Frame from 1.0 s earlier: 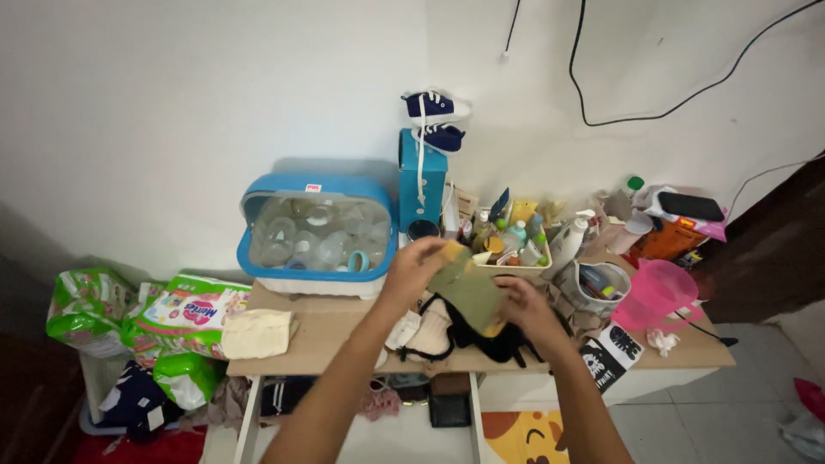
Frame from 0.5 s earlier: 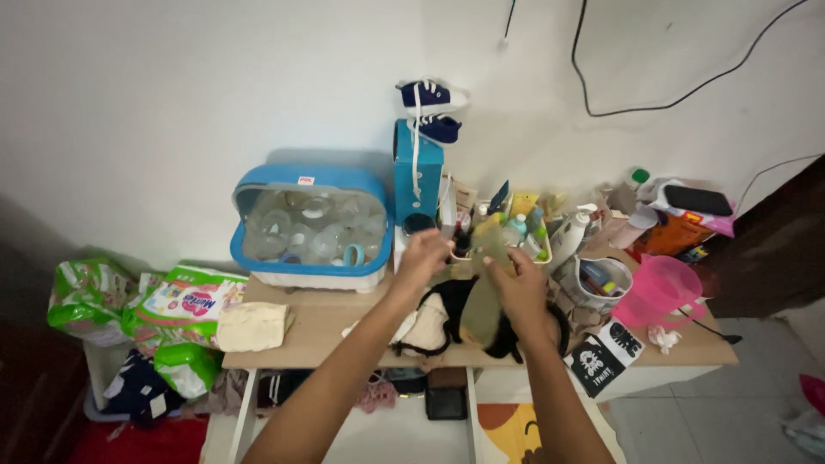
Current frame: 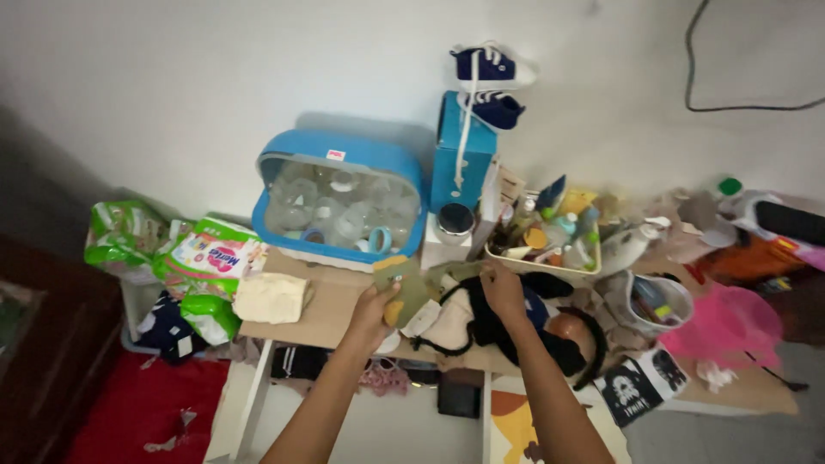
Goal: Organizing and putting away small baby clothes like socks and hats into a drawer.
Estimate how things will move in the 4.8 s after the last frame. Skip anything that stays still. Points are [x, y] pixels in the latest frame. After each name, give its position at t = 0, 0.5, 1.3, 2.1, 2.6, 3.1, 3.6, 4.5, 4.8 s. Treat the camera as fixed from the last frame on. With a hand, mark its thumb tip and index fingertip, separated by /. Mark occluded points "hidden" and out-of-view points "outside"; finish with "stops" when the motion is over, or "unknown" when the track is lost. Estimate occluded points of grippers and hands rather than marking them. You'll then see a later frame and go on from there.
olive green sock with yellow trim: [402, 287] [388, 297] [508, 301] [496, 323] [440, 367] [330, 440] [362, 391] [349, 376] [348, 371]
olive green sock with yellow trim: [458, 273] [480, 261] [518, 298] [499, 323] [440, 367] [330, 440] [362, 391] [349, 376] [348, 371]
left hand: [398, 286]/[407, 277] [382, 288]/[395, 283] [483, 280]/[506, 263] [482, 283]/[496, 270] [405, 313]/[409, 284] [326, 437]/[317, 438] [320, 391]/[323, 374] [309, 402]/[330, 369] [310, 402]/[331, 367]
right hand: [483, 271]/[483, 268] [481, 263]/[488, 252] [527, 307]/[531, 271] [495, 335]/[500, 325] [440, 358]/[437, 349] [346, 442]/[344, 413] [370, 399]/[372, 390] [335, 392]/[347, 364] [329, 392]/[345, 360]

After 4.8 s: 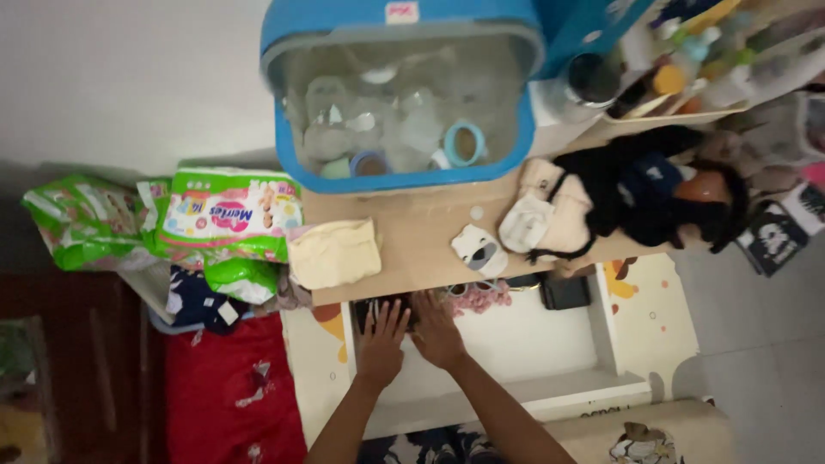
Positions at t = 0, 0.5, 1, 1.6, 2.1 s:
olive green sock with yellow trim: [428, 309] [460, 320] stops
olive green sock with yellow trim: [428, 309] [460, 320] stops
navy blue baby socks: [650, 179] [650, 179] [657, 178] [654, 174] [518, 324]
left hand: [396, 349]/[407, 310] [522, 300]/[529, 278] [635, 198]/[645, 176] [654, 191]/[639, 146] [507, 321]/[490, 290]
right hand: [412, 333]/[417, 297] [588, 264]/[592, 252] [678, 172]/[678, 167] [659, 188]/[668, 173] [540, 323]/[539, 301]

